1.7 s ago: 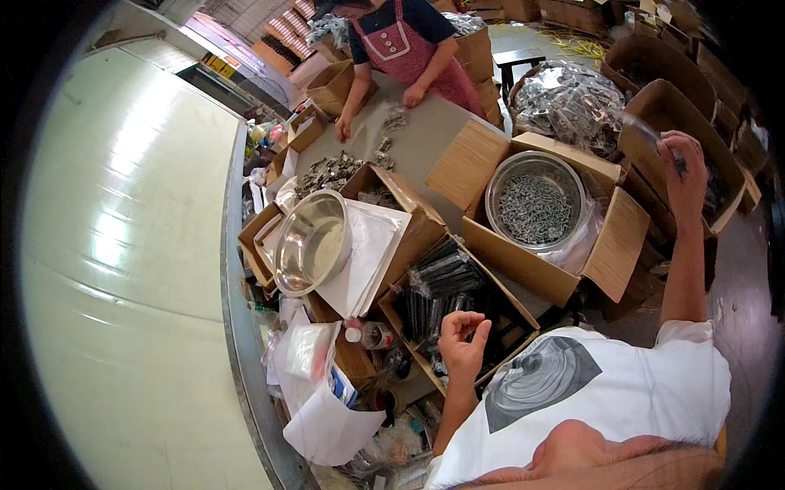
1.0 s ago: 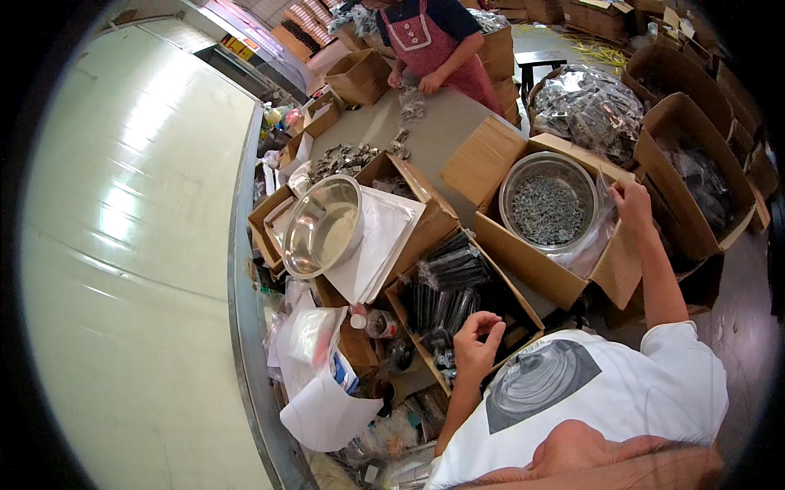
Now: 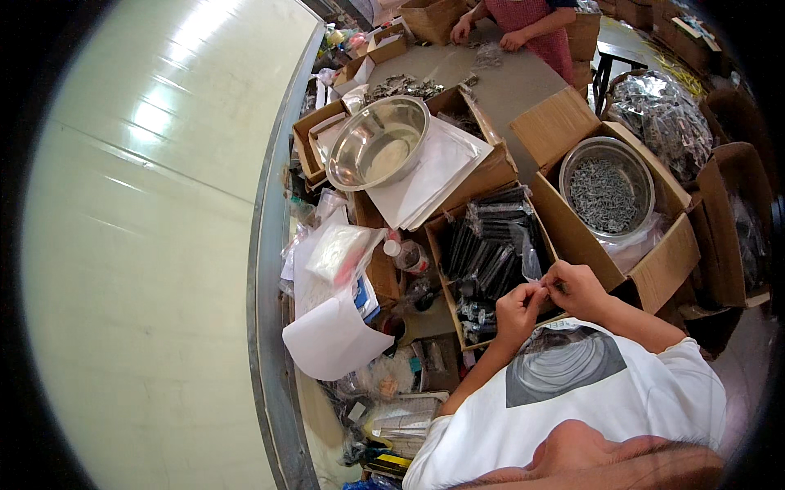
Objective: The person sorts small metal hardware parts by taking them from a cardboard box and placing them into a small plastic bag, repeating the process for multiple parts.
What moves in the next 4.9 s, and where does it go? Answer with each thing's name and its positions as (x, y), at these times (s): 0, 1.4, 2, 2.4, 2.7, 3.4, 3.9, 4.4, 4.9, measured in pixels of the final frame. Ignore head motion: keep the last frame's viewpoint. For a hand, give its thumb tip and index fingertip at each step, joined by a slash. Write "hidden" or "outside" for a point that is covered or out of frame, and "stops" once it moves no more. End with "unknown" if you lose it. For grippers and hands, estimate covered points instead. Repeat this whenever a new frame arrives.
small clear plastic bag: (530, 261) (441, 325) (490, 270) (507, 265) (518, 275) (525, 284) (523, 287) (539, 283) (530, 284)
bunch of wrapped black handles: hidden hidden (527, 297) (528, 293) (528, 285) (523, 286) (521, 289) (537, 286) (529, 286)
handful of small silver screws: hidden hidden hidden hidden hidden (607, 209) (618, 193) (545, 264) hidden
left hand: (542, 289)/(541, 288) (412, 327)/(416, 324) (476, 288)/(475, 275) (505, 281)/(498, 261) (524, 287)/(522, 264) (524, 292)/(523, 265) (520, 297)/(519, 271) (537, 294)/(540, 271) (525, 294)/(526, 268)
right hand: (551, 292)/(548, 283) (520, 309)/(505, 294) (524, 297)/(522, 295) (521, 286)/(522, 291) (526, 270)/(525, 281) (608, 221)/(607, 211) (627, 177)/(607, 171) (544, 244)/(526, 259) (611, 224)/(610, 207)

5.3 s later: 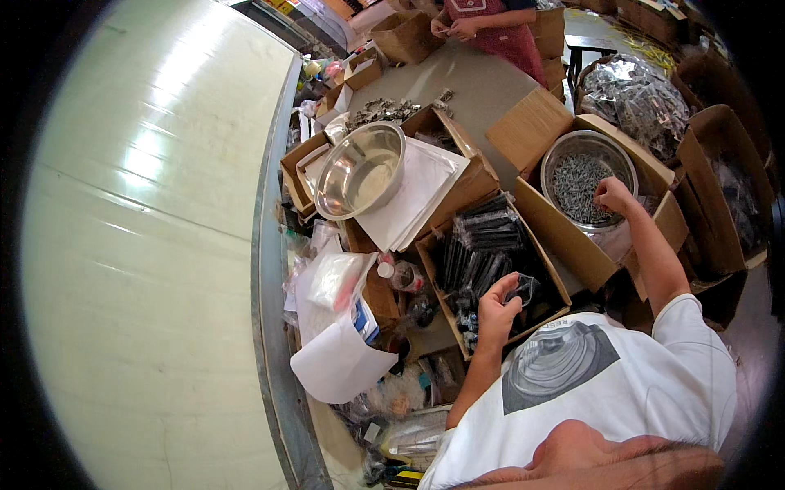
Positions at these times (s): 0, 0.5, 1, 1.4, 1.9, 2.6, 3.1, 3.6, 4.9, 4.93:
small clear plastic bag: (521, 289) (522, 287) (529, 287) (524, 287) (529, 289) (613, 219) hidden hidden hidden hidden
bunch of wrapped black handles: (520, 292) (522, 290) (528, 290) (524, 290) (529, 291) (621, 223) hidden hidden hidden hidden
left hand: (518, 299)/(515, 274) (521, 297)/(518, 273) (526, 298)/(524, 272) (526, 297)/(525, 279) (524, 290)/(522, 285) (471, 302)/(463, 306) (430, 337)/(405, 337) (405, 360)/(369, 349) (530, 304)/(534, 308) (530, 303)/(534, 308)
right hand: (600, 200)/(600, 200) (595, 211)/(596, 205) (553, 248)/(552, 241) (544, 293)/(540, 285) (543, 289)/(542, 275) (647, 216)/(654, 212) (644, 205)/(651, 199) (633, 202)/(640, 201) (535, 320)/(527, 301) (536, 318)/(529, 300)

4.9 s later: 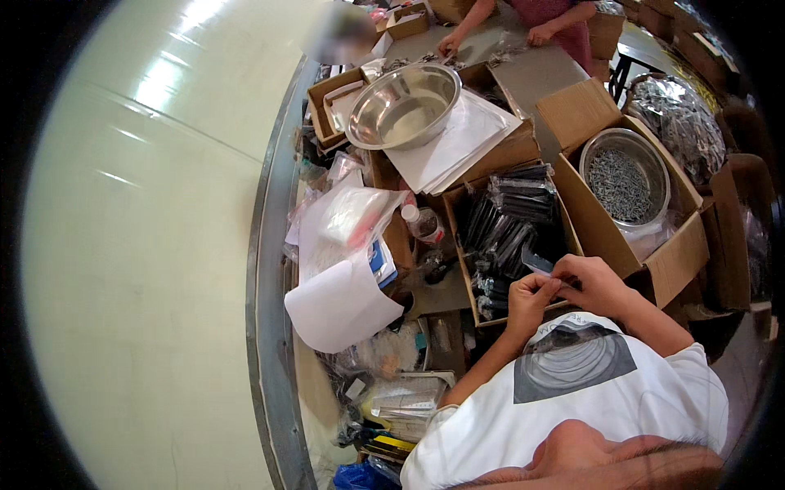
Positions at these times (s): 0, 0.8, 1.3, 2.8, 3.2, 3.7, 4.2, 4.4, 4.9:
small clear plastic bag: (537, 261) (504, 287) (449, 305) (545, 270) (541, 271) (536, 276) (540, 277) (545, 275) (542, 268)
handful of small silver screws: hidden hidden hidden hidden hidden (629, 183) (628, 184) (611, 186) (551, 258)
left hand: (555, 280)/(556, 286) (480, 280)/(481, 277) (413, 307)/(423, 301) (543, 278)/(545, 253) (537, 278)/(541, 255) (532, 283)/(536, 261) (535, 284)/(540, 261) (540, 282)/(544, 260) (544, 278)/(546, 252)
right hand: (560, 295)/(558, 275) (537, 275)/(529, 266) (545, 291)/(539, 286) (557, 259)/(549, 275) (615, 215)/(615, 200) (636, 175)/(624, 174) (639, 167)/(623, 163) (625, 173)/(608, 173) (560, 251)/(540, 247)

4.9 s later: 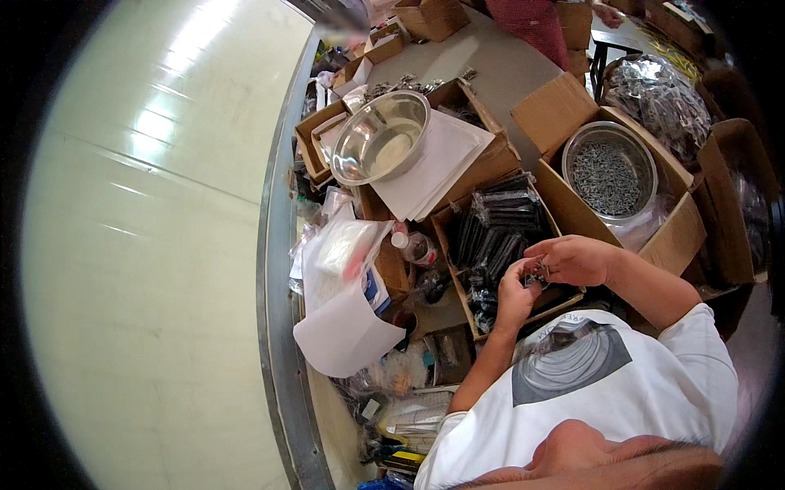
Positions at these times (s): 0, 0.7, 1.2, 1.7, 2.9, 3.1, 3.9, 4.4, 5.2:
small clear plastic bag: (535, 276) (543, 285) (543, 283) (558, 270) hidden hidden hidden hidden hidden
small clear plastic bag: hidden hidden hidden hidden (653, 222) (645, 208) (557, 249) (555, 276) (468, 298)
left hand: (537, 285)/(537, 259) (525, 287)/(524, 281) (535, 280)/(526, 281) (530, 272)/(513, 274) (538, 276)/(533, 268) (556, 276)/(554, 262) (554, 275)/(557, 281) (560, 283)/(553, 285) (435, 307)/(444, 300)
right hand: (545, 259)/(527, 256) (557, 276)/(560, 269) (549, 286)/(548, 276) (590, 266)/(594, 259) (655, 210)/(662, 209) (653, 183)/(656, 185) (570, 229)/(581, 205) (563, 277)/(560, 268) (541, 291)/(545, 290)

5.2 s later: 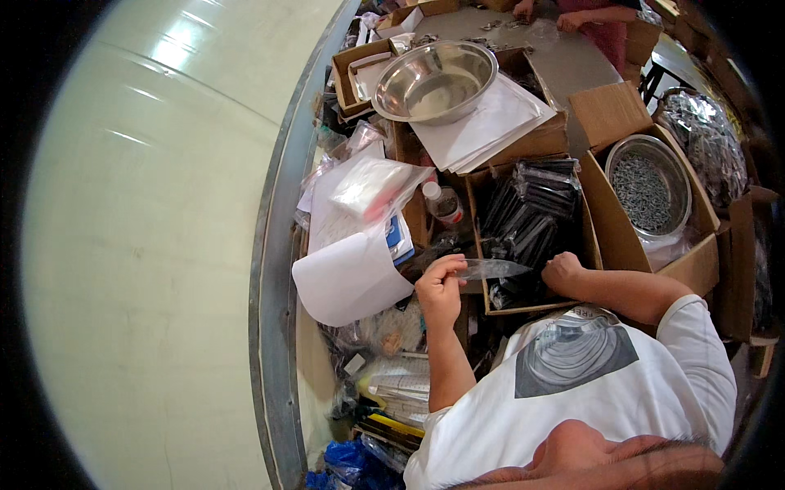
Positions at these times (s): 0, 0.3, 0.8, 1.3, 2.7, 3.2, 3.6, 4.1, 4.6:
small clear plastic bag: (491, 268) (477, 272) (476, 263) (513, 244) (568, 270) (564, 281) (568, 282) (562, 270) (561, 273)
bunch of wrapped black handles: hidden hidden hidden (544, 286) (568, 273) (564, 282) (567, 284) (561, 272) (560, 276)
left hand: (453, 270)/(465, 264) (432, 275)/(444, 268) (432, 266)/(441, 262) (496, 254)/(495, 240) (563, 279)/(571, 251) (560, 287)/(566, 262) (563, 287)/(569, 263) (559, 281)/(564, 257) (555, 283)/(561, 259)
right hand: (554, 281)/(557, 280) (555, 287)/(557, 278) (525, 287)/(525, 271) (544, 286)/(544, 288) (634, 218)/(632, 201) (660, 184)/(647, 178) (663, 180)/(647, 175) (595, 229)/(586, 225) (640, 212)/(641, 199)

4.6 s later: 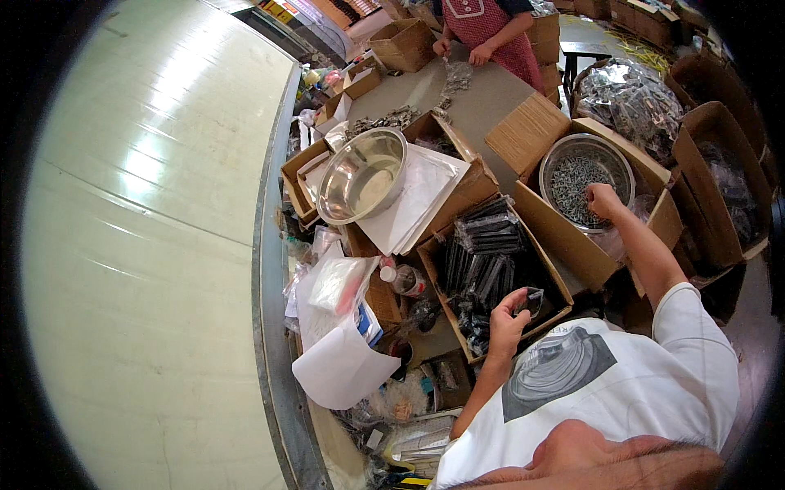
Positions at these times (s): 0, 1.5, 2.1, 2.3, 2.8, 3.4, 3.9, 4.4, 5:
small clear plastic bag: (530, 301) (529, 303) (519, 313) (523, 306) (522, 304) (522, 309) (518, 284) (642, 187) hidden
bunch of wrapped black handles: (530, 304) (529, 305) (525, 308) (524, 309) (522, 310) (520, 301) (517, 292) (647, 189) hidden
left hand: (527, 313)/(526, 289) (526, 312)/(525, 290) (526, 313)/(525, 291) (523, 313)/(522, 293) (508, 311)/(508, 305) (514, 301)/(504, 313) (504, 290)/(489, 305) (545, 281)/(534, 283) (536, 297)/(533, 296)
right hand: (592, 208)/(589, 196) (597, 169)/(585, 167) (524, 308)/(514, 310) (538, 308)/(526, 301) (536, 305)/(533, 296) (530, 305)/(529, 299) (579, 266)/(580, 257) (670, 199)/(670, 199) (641, 219)/(645, 209)

